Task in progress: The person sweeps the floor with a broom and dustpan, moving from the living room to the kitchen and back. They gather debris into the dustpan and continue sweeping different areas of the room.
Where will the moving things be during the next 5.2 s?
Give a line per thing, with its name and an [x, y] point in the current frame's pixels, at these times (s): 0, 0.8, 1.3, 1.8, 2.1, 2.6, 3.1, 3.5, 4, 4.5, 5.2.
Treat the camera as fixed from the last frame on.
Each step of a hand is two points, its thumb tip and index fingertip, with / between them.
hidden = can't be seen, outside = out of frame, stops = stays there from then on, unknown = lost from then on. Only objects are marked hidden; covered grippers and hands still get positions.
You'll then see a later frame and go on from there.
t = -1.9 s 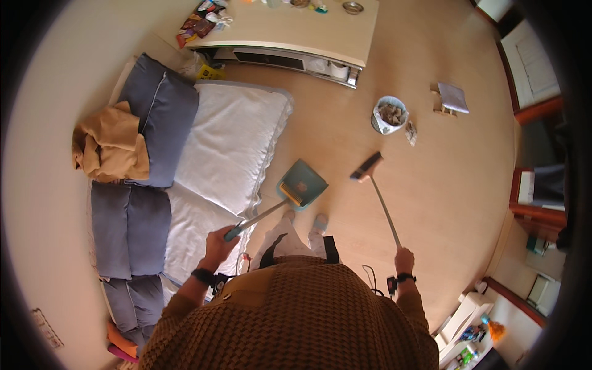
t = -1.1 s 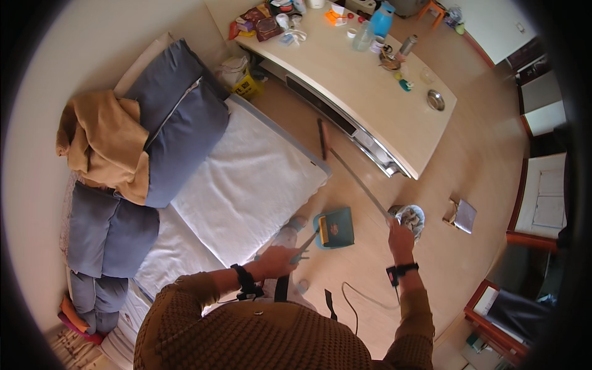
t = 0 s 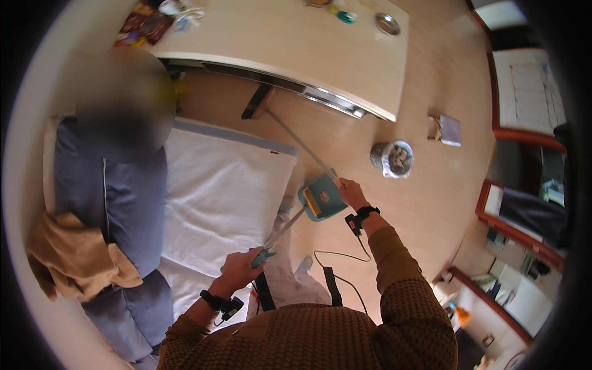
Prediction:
long-handled broom with pink head: [285, 127] [371, 221] [371, 296] [359, 308] [372, 314] [404, 273] [391, 303] [385, 320] [348, 346] [333, 342] [377, 319]
teal long-handled dustpan: [313, 203] [356, 245] [357, 262] [351, 261] [353, 258] [368, 257] [410, 267] [420, 287] [411, 304] [404, 306] [410, 306]
left hand: [265, 265]/[264, 249] [291, 267]/[295, 254] [317, 265]/[321, 254] [328, 251]/[330, 241] [329, 250]/[330, 240] [351, 257]/[353, 246] [411, 261]/[412, 253] [427, 276]/[429, 268] [422, 292]/[425, 286] stops
right hand: [339, 181]/[339, 185] [364, 271]/[360, 270] [350, 328]/[348, 326] [343, 343]/[341, 342] [354, 339]/[352, 339] [381, 306]/[380, 304] [368, 330]/[364, 330] [347, 349]/[344, 348] [324, 354]/[323, 353] [324, 342]/[322, 341] [356, 337]/[354, 335]

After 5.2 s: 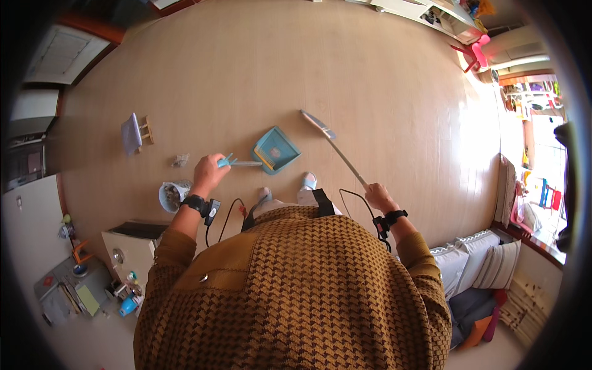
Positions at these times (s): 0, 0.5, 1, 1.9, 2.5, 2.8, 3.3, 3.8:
long-handled broom with pink head: [339, 153] [344, 113] [300, 158] [357, 105] [290, 75] [249, 126] [230, 140] [233, 156]
teal long-handled dustpan: [268, 155] [254, 153] [240, 162] [200, 166] [206, 152] [197, 167] [187, 193] [184, 206]
left hand: [228, 167]/[224, 161] [230, 169]/[226, 165] [235, 169]/[229, 166] [189, 196]/[184, 194] [183, 192]/[178, 190] [187, 191]/[184, 192] [186, 201]/[189, 209] [193, 221]/[196, 224]
right hand: [368, 192]/[367, 191] [383, 157]/[385, 157] [363, 186]/[364, 188] [380, 127]/[383, 131] [319, 101]/[324, 102] [297, 120]/[302, 122] [288, 125]/[291, 122] [285, 133]/[288, 127]

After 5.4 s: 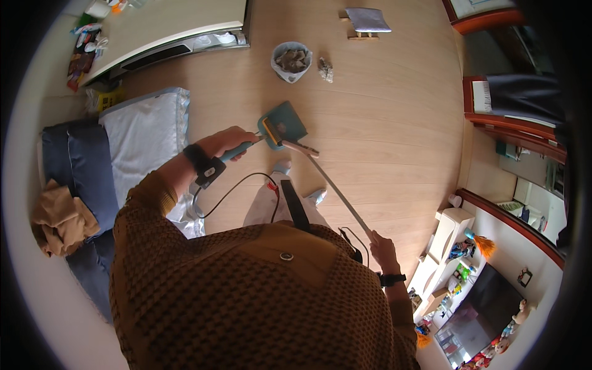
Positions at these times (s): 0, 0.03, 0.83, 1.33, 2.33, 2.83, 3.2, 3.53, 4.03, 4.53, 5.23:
long-handled broom with pink head: [328, 181] [328, 181] [365, 180] [371, 176] [368, 171] [367, 174] [367, 172] [365, 171] [362, 170] [359, 170] [349, 169]
teal long-handled dustpan: [276, 129] [275, 130] [274, 131] [246, 89] [274, 37] [276, 40] [277, 40] [278, 46] [279, 46] [280, 47] [250, 116]
left hand: [257, 136]/[250, 146] [258, 136]/[251, 146] [258, 188]/[255, 195] [212, 225]/[213, 215] [213, 148]/[211, 130] [213, 147]/[213, 126] [212, 150]/[212, 129] [216, 151]/[218, 126] [220, 152]/[220, 131] [221, 153]/[222, 131] [221, 186]/[219, 190]
right hand: [371, 244]/[373, 231] [372, 245]/[374, 232] [384, 255]/[384, 250] [388, 239]/[387, 237] [383, 238]/[384, 235] [382, 241]/[384, 237] [383, 241]/[385, 236] [383, 241]/[385, 236] [382, 240]/[385, 235] [382, 239]/[383, 234] [395, 220]/[392, 217]

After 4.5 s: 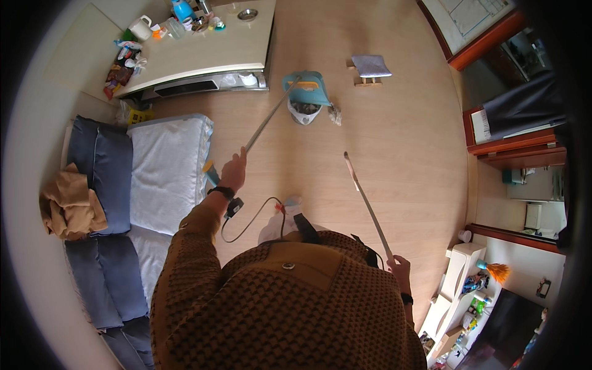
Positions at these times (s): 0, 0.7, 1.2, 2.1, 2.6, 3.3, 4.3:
long-handled broom with pink head: [364, 199] [354, 192] [301, 158] [277, 161] [281, 184] [275, 180] [275, 180]
teal long-handled dustpan: [295, 91] [266, 151] [282, 165] [292, 170] stops
left hand: [238, 168]/[242, 149] [235, 195]/[232, 198] [281, 175]/[277, 181] [290, 169]/[292, 177] [261, 168]/[275, 189] [245, 219]/[248, 219] [330, 171]/[331, 175]
right hand: [388, 260]/[390, 256] [399, 228]/[396, 228] [325, 174]/[328, 180] [274, 176]/[283, 178] [371, 132]/[372, 143] [431, 150]/[433, 155] [442, 120]/[444, 125]

